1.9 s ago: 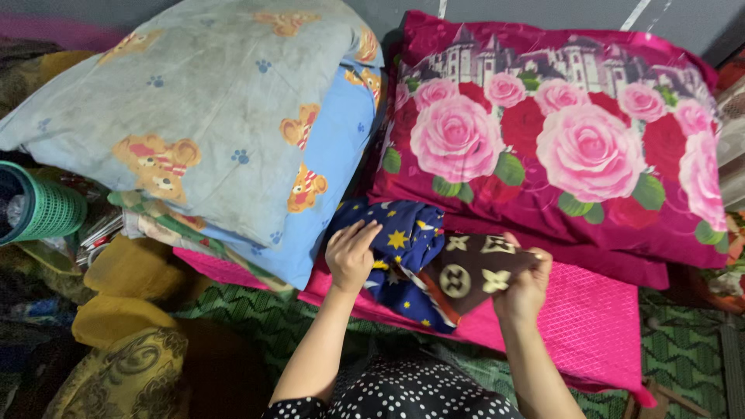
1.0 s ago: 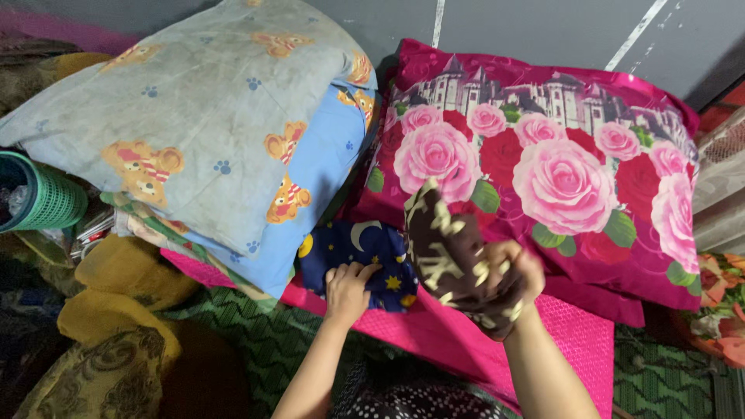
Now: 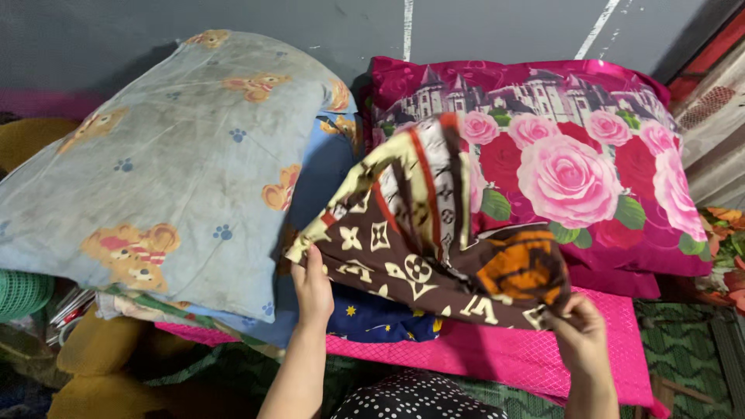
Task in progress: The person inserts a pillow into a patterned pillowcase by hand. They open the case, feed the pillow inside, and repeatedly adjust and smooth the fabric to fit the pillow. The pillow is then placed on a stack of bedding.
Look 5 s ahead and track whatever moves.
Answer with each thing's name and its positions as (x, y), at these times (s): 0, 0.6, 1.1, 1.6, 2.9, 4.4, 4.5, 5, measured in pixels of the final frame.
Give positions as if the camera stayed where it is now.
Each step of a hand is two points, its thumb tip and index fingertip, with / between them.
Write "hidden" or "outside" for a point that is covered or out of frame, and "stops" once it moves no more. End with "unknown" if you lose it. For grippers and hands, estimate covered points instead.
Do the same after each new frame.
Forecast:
cream and brown monogram pillowcase: (419, 239) (410, 264) (490, 256) (505, 275) (537, 197) (540, 188) stops
left hand: (314, 245)/(315, 227) (388, 248)/(399, 236) (279, 233)/(280, 238) (330, 188)/(334, 183) (386, 172)/(338, 137) (448, 303)/(449, 291) (434, 296)/(441, 287) (418, 277)/(435, 274)
right hand: (547, 315)/(560, 313) (482, 293)/(489, 286) (720, 258)/(722, 260) (696, 298)/(697, 292) (625, 96)/(660, 45) (483, 283)/(483, 274) (480, 288)/(482, 280) (476, 294)/(476, 288)

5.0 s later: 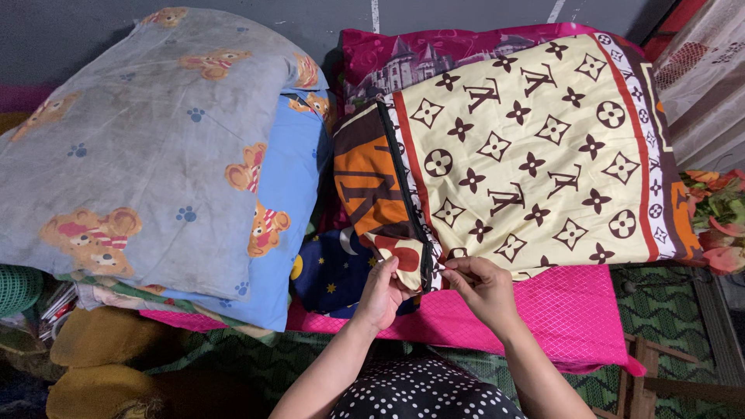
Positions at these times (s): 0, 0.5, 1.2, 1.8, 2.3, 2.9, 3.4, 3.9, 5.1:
cream and brown monogram pillowcase: (510, 163) (508, 164) (525, 180) (527, 182) (524, 181) (520, 180) (511, 174) (506, 164) (504, 157)
left hand: (392, 257)/(410, 254) (358, 221)/(341, 209) (384, 125)/(376, 117) (390, 133)/(387, 125) (383, 102)/(390, 110) (376, 71)/(375, 83) (377, 87)/(365, 81) (438, 253)/(440, 243) (412, 235)/(423, 228)
right hand: (448, 272)/(448, 266) (448, 273)/(443, 264) (418, 133)/(405, 127) (404, 121)/(404, 113) (405, 113)/(399, 107) (407, 169)/(403, 163) (456, 249)/(449, 244) (454, 254)/(451, 251) (505, 261)/(515, 260)

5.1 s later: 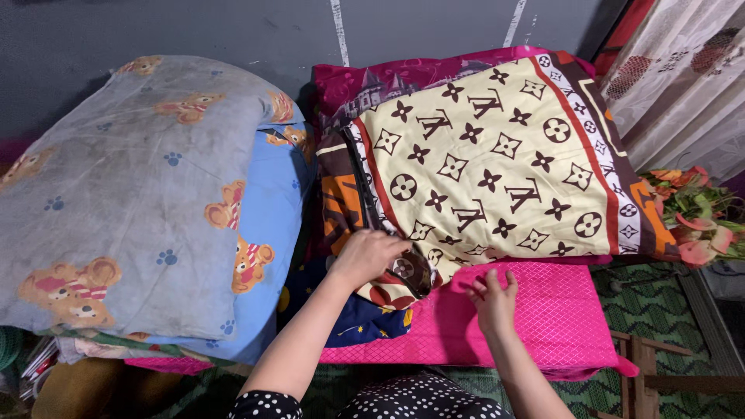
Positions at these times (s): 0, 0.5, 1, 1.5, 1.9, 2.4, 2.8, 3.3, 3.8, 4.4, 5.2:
cream and brown monogram pillowcase: (483, 169) (479, 176) (485, 93) (459, 141) (460, 149) (478, 186) (479, 188) (469, 162) stops
faded grey-blue teddy bear pillow: (128, 198) (128, 198) (128, 198) (128, 198) (128, 198) (128, 198) (128, 198) (134, 204) (167, 215) (162, 161) (520, 239)
left hand: (397, 255)/(408, 247) (369, 174)/(392, 166) (357, 168)/(365, 142) (368, 203)/(348, 173) (345, 201)/(340, 176) (386, 282)/(405, 267) (380, 295)/(387, 275) (153, 168)/(149, 154) (103, 119)/(62, 111) outside (442, 257)/(429, 236)
right hand: (493, 271)/(504, 268) (560, 230)/(570, 206) outside (495, 256)/(492, 230) (549, 268)/(546, 267) (530, 277)/(540, 254) (527, 280)/(523, 250) (266, 157)/(285, 125) (217, 123)/(255, 94) (235, 101)/(270, 8) (616, 249)/(661, 183)

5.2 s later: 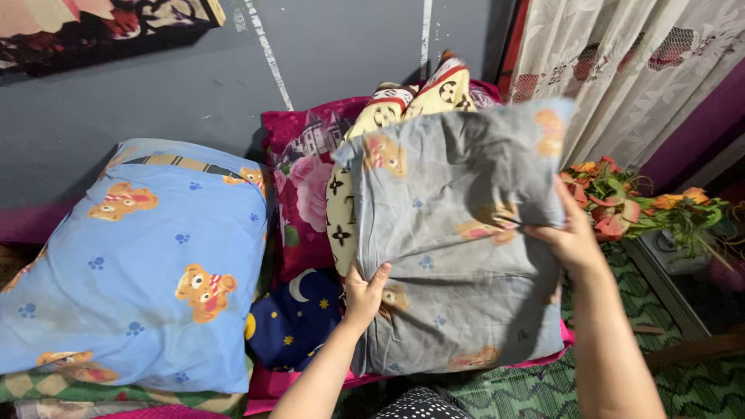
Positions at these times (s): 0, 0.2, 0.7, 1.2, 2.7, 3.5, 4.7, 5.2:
cream and brown monogram pillowcase: (402, 107) (402, 107) (402, 107) (385, 183) (452, 119) (429, 148) (426, 167) (402, 180)
faded grey-blue teddy bear pillow: (456, 239) (467, 241) (477, 236) (479, 242) (433, 288) (480, 268) (477, 280) (446, 288)
left hand: (385, 264)/(374, 248) (396, 252)/(369, 234) (455, 262)/(443, 252) (404, 255)/(412, 252) (457, 169)/(492, 154) (344, 212)/(353, 199) (404, 252)/(415, 238) (355, 266)/(365, 261)
right hand: (533, 232)/(553, 170) (533, 223)/(553, 169) (473, 241)/(520, 175) (506, 234)/(516, 209) (447, 281)/(432, 262) (504, 233)/(508, 203) (379, 279)/(373, 258) (481, 220)/(469, 206)

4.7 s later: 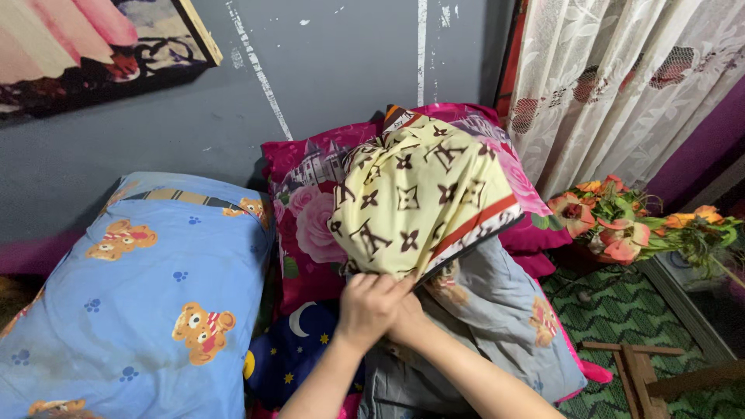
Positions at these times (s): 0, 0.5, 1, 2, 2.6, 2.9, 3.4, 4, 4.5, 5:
cream and brown monogram pillowcase: (419, 198) (395, 210) (404, 228) (422, 198) (417, 203) (408, 221) (415, 175) (412, 153) (417, 188) (409, 189)
faded grey-blue teddy bear pillow: (471, 314) (436, 327) (436, 325) (443, 288) (441, 301) (449, 316) (451, 282) (448, 252) (439, 281) (432, 275)
left hand: (394, 287)/(405, 273) (347, 300)/(357, 294) (325, 292)/(330, 278) (411, 247)/(437, 235) (382, 258)/(379, 254) (377, 299)/(381, 288) (450, 238)/(459, 199) (452, 196)/(464, 155) (442, 239)/(445, 242) (430, 245)/(431, 246)
right hand: (372, 311)/(367, 290) (471, 257)/(458, 242) (452, 302)/(448, 289) (516, 135)/(509, 133) (485, 265)/(477, 252) (492, 257)/(492, 235) (481, 101)/(490, 54) (488, 201)/(492, 192) (477, 254)/(486, 250) (483, 173)/(487, 163)

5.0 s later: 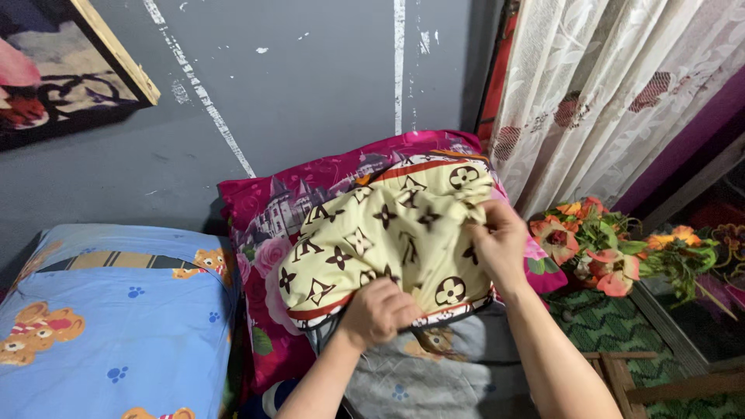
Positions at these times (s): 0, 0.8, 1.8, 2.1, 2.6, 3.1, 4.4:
cream and brown monogram pillowcase: (390, 239) (397, 242) (382, 282) (379, 284) (374, 253) (367, 255) (349, 273)
faded grey-blue teddy bear pillow: (425, 349) (430, 351) (430, 383) (426, 389) (412, 358) (400, 370) (424, 395)
left hand: (420, 309)/(421, 311) (348, 310)/(358, 305) (285, 343)/(290, 339) (304, 319)/(294, 297) (281, 287)/(252, 261) (256, 211)/(252, 201) (413, 344)/(414, 344)
right hand: (471, 219)/(475, 209) (507, 301)/(503, 295) (507, 274)/(497, 252) (460, 233)/(465, 197) (458, 199)/(466, 161) (414, 284)/(406, 270) (467, 346)/(467, 343)

